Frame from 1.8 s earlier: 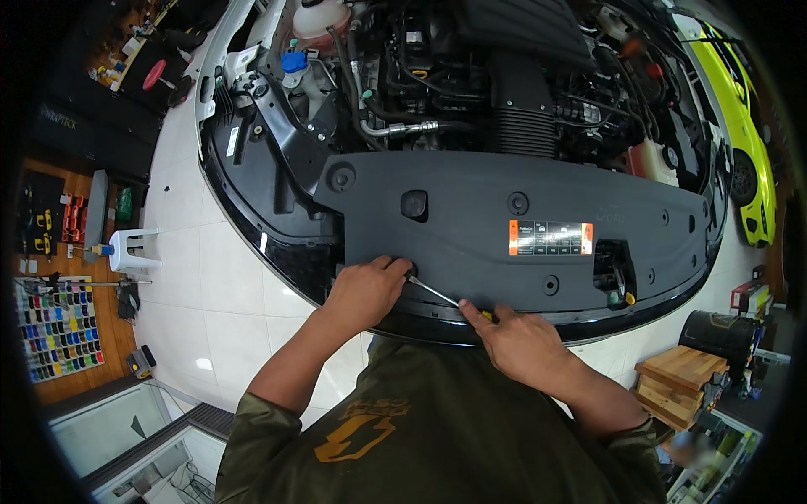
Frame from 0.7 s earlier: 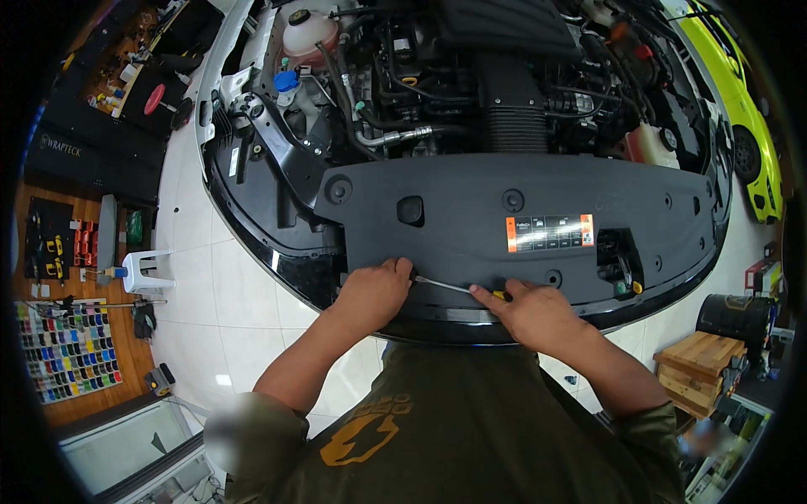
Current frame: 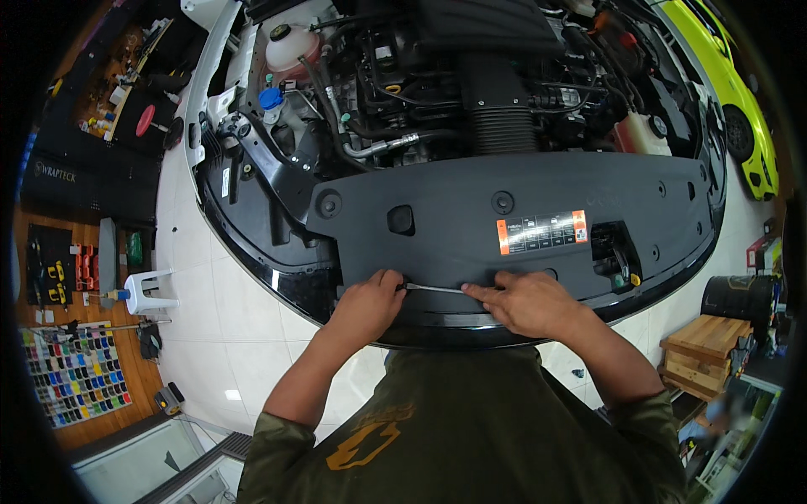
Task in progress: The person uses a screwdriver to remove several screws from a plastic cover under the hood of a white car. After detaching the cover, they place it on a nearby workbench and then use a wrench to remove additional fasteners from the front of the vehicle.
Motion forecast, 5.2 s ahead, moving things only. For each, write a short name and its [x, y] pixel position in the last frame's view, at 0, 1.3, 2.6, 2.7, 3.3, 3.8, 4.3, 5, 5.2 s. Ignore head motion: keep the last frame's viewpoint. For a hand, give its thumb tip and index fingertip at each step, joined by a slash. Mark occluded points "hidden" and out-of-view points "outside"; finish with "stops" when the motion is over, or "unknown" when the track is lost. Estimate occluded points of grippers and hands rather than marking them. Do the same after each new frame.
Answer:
yellow and black screwdriver: [479, 294] [547, 261] [555, 243] [557, 240] [564, 244] [568, 221] [525, 314] [531, 263] [531, 268]
bunch of black plastic clips: hidden [440, 264] hidden hidden hidden hidden [437, 307] [476, 290] [480, 286]
left hand: [402, 294]/[395, 281] [444, 235]/[457, 240] [493, 208]/[492, 196] [496, 209]/[494, 197] [498, 204]/[494, 191] [522, 232]/[518, 222] [448, 285]/[447, 277] [491, 290]/[486, 278] [494, 283]/[490, 274]
right hand: [496, 307]/[473, 286] [552, 286]/[547, 256] [567, 266]/[553, 236] [568, 260]/[554, 232] [566, 258]/[564, 232] [565, 235]/[572, 223] [525, 327]/[525, 309] [514, 275]/[510, 264] [508, 277]/[506, 267]

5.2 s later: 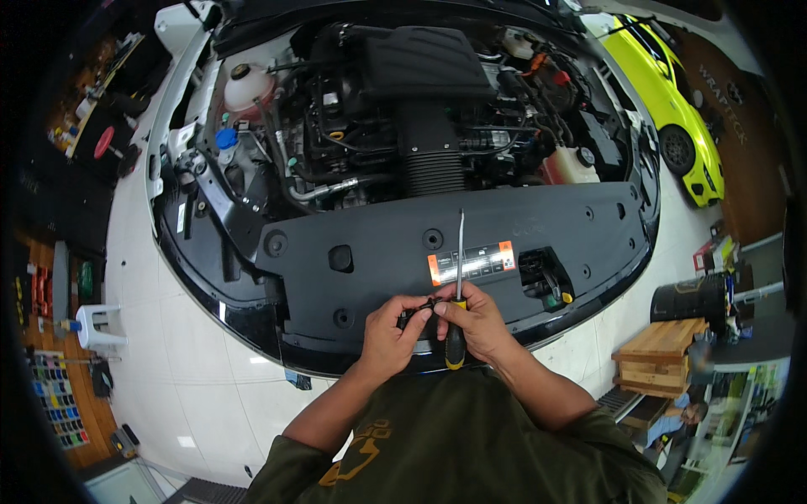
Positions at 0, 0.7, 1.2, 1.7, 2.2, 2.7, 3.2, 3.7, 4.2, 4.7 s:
yellow and black screwdriver: [459, 295] [455, 304] [531, 180] [538, 140] [537, 172] [417, 264] [328, 268] stops
black plastic radiator cover with orange label: [460, 257] [460, 257] [432, 248] [438, 224] [437, 244] [454, 254] stops
bunch of black plastic clips: [414, 315] [425, 328] [478, 345] [475, 364] [431, 373] [262, 298] hidden hidden hidden hidden
left hand: [427, 312]/[422, 304] [425, 300]/[433, 298] [473, 327]/[480, 324] [470, 346]/[474, 340] [416, 355]/[428, 353] [251, 269]/[260, 272] [272, 252]/[276, 240] [279, 258]/[283, 246] stops
right hand: [439, 304]/[437, 296] [441, 315]/[448, 295] [527, 182]/[523, 181] [532, 154]/[535, 150] [531, 176]/[532, 172] [419, 274]/[395, 246] [341, 280]/[319, 256] [339, 271]/[320, 252] [336, 282]/[317, 259] [329, 274]/[312, 256]

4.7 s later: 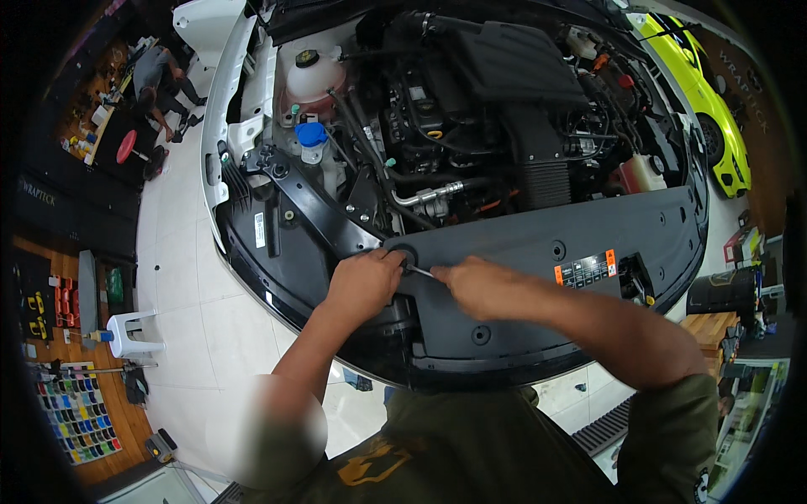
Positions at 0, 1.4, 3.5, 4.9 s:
yellow and black screwdriver: [456, 280] [473, 269] hidden [739, 376]
black plastic radiator cover with orange label: [574, 265] [574, 265] hidden [727, 361]
bunch of black plastic clips: hidden hidden [545, 392] [709, 291]
left hand: [397, 272]/[399, 257] [395, 271]/[391, 262] [552, 376]/[563, 375] [712, 286]/[709, 291]
right hand: [466, 292]/[438, 272] [451, 277]/[435, 268] unknown

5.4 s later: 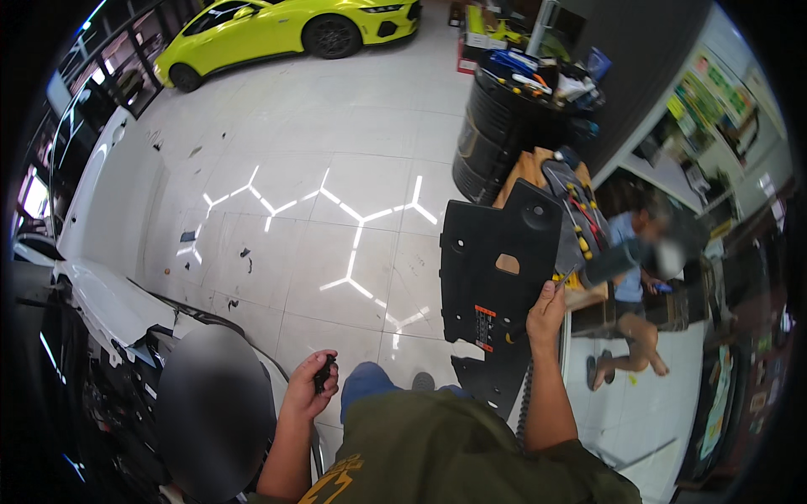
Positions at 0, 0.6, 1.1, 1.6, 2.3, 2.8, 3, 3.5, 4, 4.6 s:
yellow and black screwdriver: [556, 282] [474, 114] [436, 148] [445, 159] [413, 202] [392, 276] [391, 281] [390, 237] [371, 203] [366, 195]
black plastic radiator cover with orange label: [497, 302] [444, 162] [424, 179] [436, 192] [440, 200] stops
bunch of black plastic clips: [323, 373] [298, 167] hidden hidden [317, 128] [404, 90] [440, 87] [504, 73] [573, 94] [575, 103]
left hand: [322, 355]/[333, 355] [300, 155]/[306, 159] [319, 163]/[322, 169] [330, 145]/[330, 150] [322, 126]/[327, 130] [412, 84]/[415, 89] [447, 81]/[451, 85] [511, 68]/[512, 71] [578, 90]/[577, 92] [578, 105]/[579, 106]
right hand: [550, 281]/[546, 280] [467, 108]/[472, 117] [433, 143]/[436, 149] [442, 155]/[445, 161] [415, 197]/[416, 202] [380, 276]/[391, 277] [382, 277]/[389, 281] [399, 237]/[392, 240] [381, 206]/[374, 205] [375, 202]/[367, 201]

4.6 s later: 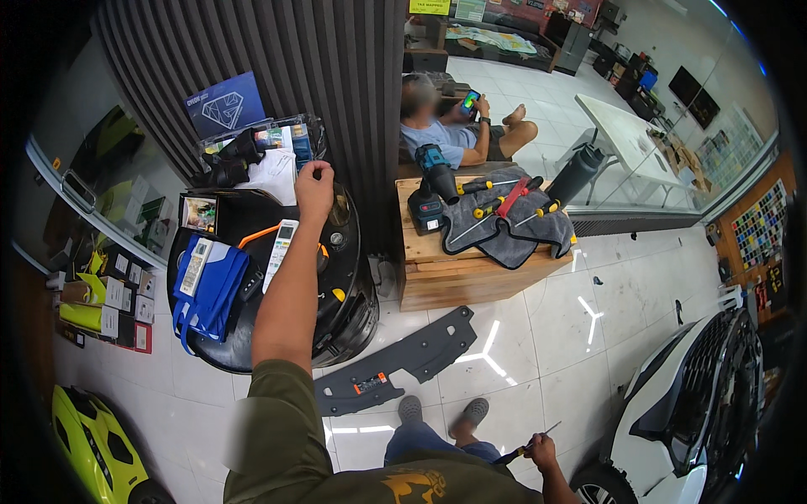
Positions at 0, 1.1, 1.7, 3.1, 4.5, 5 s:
yellow and black screwdriver: [527, 447] [525, 440] [502, 396] [422, 370] hidden hidden
small amber transparent jar: [338, 205] [343, 215] [388, 306] [407, 376] [524, 349] [677, 332]
left hand: [326, 168]/[324, 167] [348, 192]/[339, 175] [379, 322]/[348, 285] [418, 383]/[402, 368] [509, 358]/[505, 330] [654, 344]/[667, 323]
right hand: [536, 435]/[530, 443] [532, 427]/[529, 437] [488, 386]/[485, 383] [413, 377]/[413, 370] [509, 392]/[509, 369] [645, 344]/[653, 337]

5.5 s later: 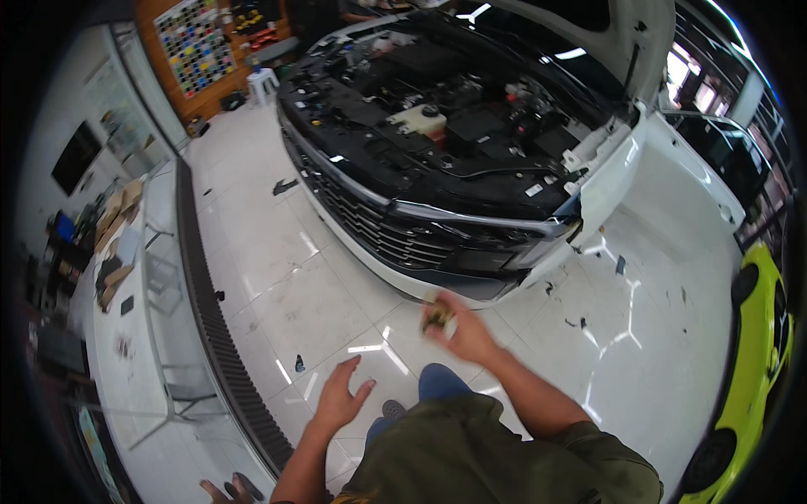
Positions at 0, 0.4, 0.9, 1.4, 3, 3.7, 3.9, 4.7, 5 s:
small amber transparent jar: [438, 319] [555, 177] [572, 196] [567, 197] [459, 110] hidden hidden hidden hidden
left hand: [373, 385]/[355, 357] [367, 318]/[361, 303] [345, 244]/[350, 234] [336, 162]/[339, 153] [273, 165]/[280, 159] [242, 163]/[244, 163] [228, 161]/[230, 164] [251, 106]/[250, 111] [276, 93]/[276, 97]
right hand: [429, 332]/[438, 296] [551, 189]/[558, 192] [567, 196]/[577, 198] [564, 195]/[576, 198] [371, 163]/[384, 168] [271, 85]/[272, 85] [241, 105]/[244, 107] [280, 58]/[283, 58] [312, 80]/[317, 82]

